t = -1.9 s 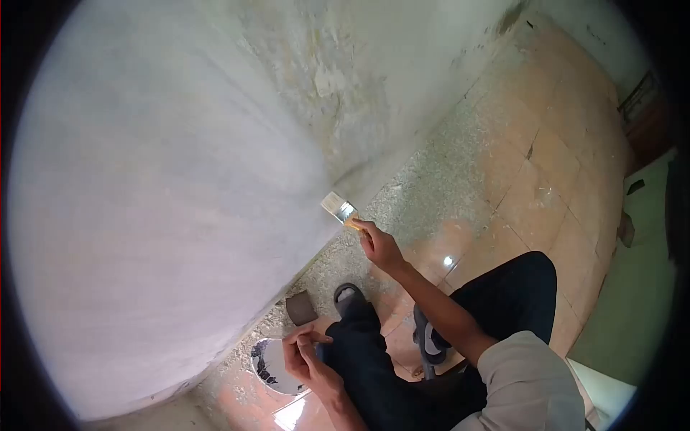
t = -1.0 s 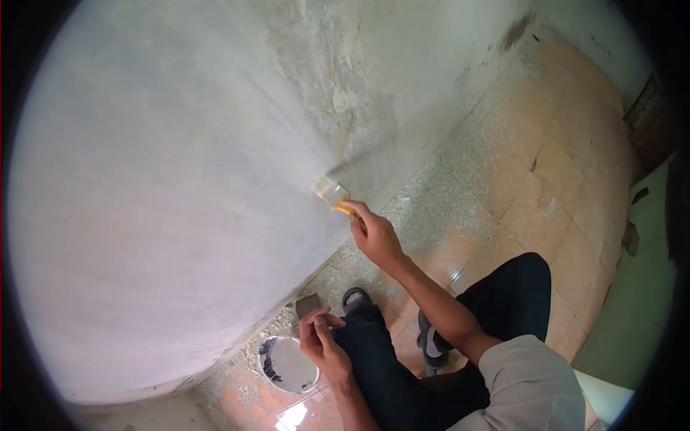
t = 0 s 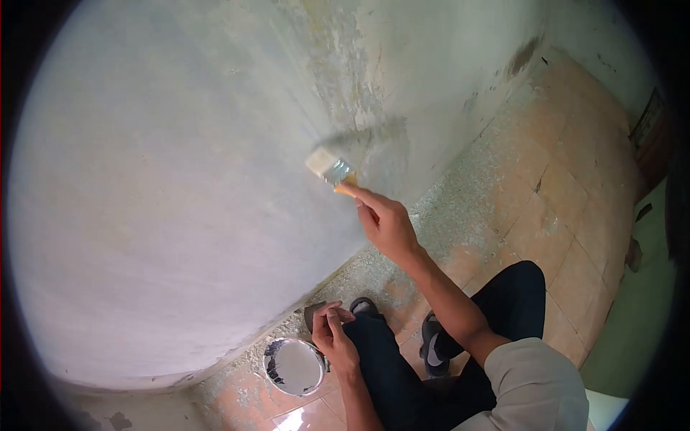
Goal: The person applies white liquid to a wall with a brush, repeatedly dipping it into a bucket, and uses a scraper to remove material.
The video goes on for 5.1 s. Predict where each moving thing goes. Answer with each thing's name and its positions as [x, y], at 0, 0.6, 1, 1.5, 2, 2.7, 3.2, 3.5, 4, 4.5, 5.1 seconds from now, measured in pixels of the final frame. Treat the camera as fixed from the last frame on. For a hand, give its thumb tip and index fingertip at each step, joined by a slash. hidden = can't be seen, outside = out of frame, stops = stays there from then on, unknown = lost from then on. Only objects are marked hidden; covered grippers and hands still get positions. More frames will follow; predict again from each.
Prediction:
paintbrush with yellow and red handle: [341, 178] [366, 228] [303, 69] [356, 199] hidden [343, 188] hidden [362, 226] [461, 224] [448, 246] [450, 254]
left hand: [328, 309]/[340, 305] [330, 305]/[341, 301] [335, 312]/[345, 306] [324, 319]/[330, 313] [337, 320]/[338, 316] [318, 325]/[318, 321] [311, 336]/[311, 332] [320, 352]/[323, 353] [312, 346]/[316, 349] [326, 368]/[327, 369] [273, 370]/[272, 375]
right hand: [361, 203]/[347, 183] [369, 234]/[364, 224] [332, 112]/[314, 80] [359, 200]/[353, 193] unknown

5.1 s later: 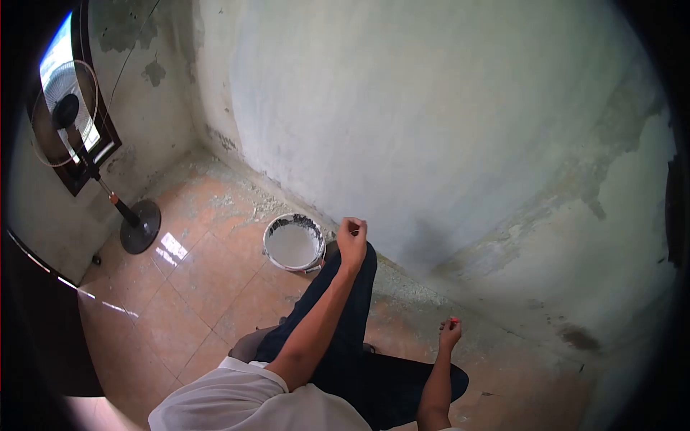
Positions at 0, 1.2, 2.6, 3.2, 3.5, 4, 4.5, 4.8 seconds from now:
paintbrush with yellow and red handle: [453, 322] [306, 224] [310, 243] [307, 243] [307, 247] stops
left hand: [364, 224]/[361, 224] [252, 190]/[254, 189] [274, 190]/[279, 191] [254, 199]/[257, 197] stops
right hand: [448, 317]/[449, 316] [309, 223]/[309, 221] [317, 243]/[317, 241] [316, 243]/[316, 243] [314, 246]/[315, 246] stops

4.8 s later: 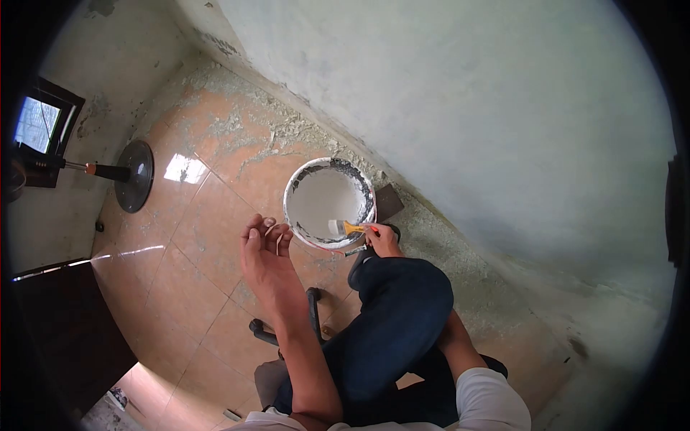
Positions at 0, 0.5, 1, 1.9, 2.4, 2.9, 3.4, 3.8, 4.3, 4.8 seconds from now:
paintbrush with yellow and red handle: [350, 228] [427, 223] [568, 371] hidden hidden hidden hidden hidden hidden hidden
left hand: [252, 234]/[257, 215] [288, 238]/[296, 216] [466, 300]/[473, 286] [514, 339]/[515, 332] [514, 334]/[514, 327] [515, 331]/[518, 323] [516, 323]/[516, 318] [520, 318]/[520, 314] [508, 311]/[508, 307] [517, 315]/[515, 312]
right hand: [365, 227]/[363, 225] [439, 235]/[429, 243] [565, 367]/[560, 374] unknown

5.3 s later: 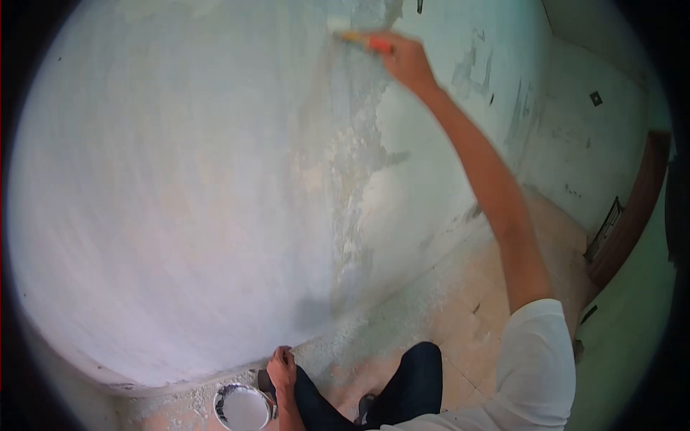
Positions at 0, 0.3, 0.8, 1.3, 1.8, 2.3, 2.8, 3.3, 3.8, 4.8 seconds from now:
paintbrush with yellow and red handle: [357, 39] [353, 223] [348, 117] [356, 126] [347, 241] [351, 74] [356, 59] [363, 227] [355, 285] [346, 157]
right hand: [375, 49]/[366, 35] [365, 218]/[350, 211] [362, 134]/[355, 118] [372, 134]/[361, 123] [359, 248]/[344, 239] [368, 74]/[360, 68] [371, 69]/[361, 62] [373, 238]/[375, 227] [362, 296]/[360, 286] [352, 173]/[349, 159]

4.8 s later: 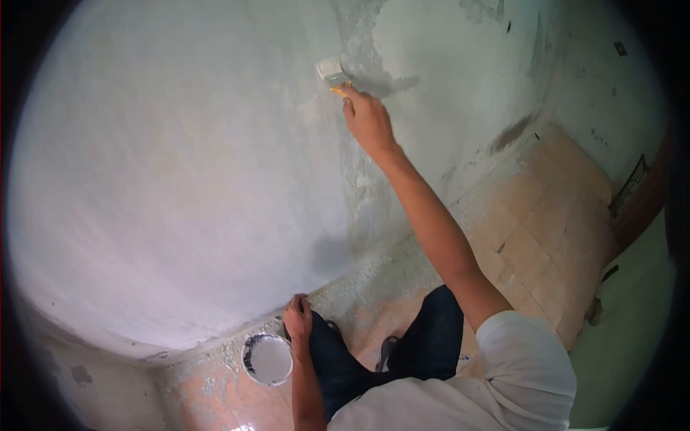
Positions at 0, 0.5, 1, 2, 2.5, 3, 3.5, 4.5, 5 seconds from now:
paintbrush with yellow and red handle: [340, 84] [350, 117] [351, 157] [362, 204] [343, 130] [352, 155] [351, 183] [364, 222] [350, 138]
right hand: [348, 101]/[343, 86] [358, 113]/[361, 117] [357, 166]/[354, 154] [364, 201]/[364, 201] [351, 142]/[347, 129] [356, 150]/[355, 149] [355, 193]/[353, 178] [365, 221]/[362, 217] [354, 160]/[355, 141]

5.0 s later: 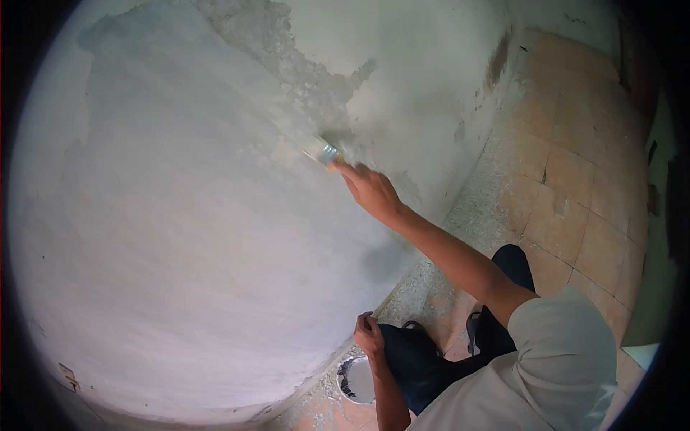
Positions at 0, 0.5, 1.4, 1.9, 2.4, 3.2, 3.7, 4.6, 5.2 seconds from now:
paintbrush with yellow and red handle: [331, 159] [368, 197] [409, 245] [354, 170] [384, 213] [387, 215] [401, 233] [332, 164] [407, 249]
left hand: [368, 317]/[370, 314] [370, 317]/[371, 314] [367, 317]/[368, 314] [367, 317]/[369, 313] [365, 319]/[366, 316] [364, 317]/[366, 314] [362, 323]/[363, 321] [352, 338]/[352, 335] [347, 352]/[347, 349]
right hand: [347, 177]/[337, 160] [374, 197]/[376, 197] [408, 240]/[407, 243] [372, 174]/[368, 179] [393, 214]/[397, 221] [390, 220]/[391, 219] [402, 230]/[402, 232] [349, 170]/[352, 175] [404, 242]/[407, 245]

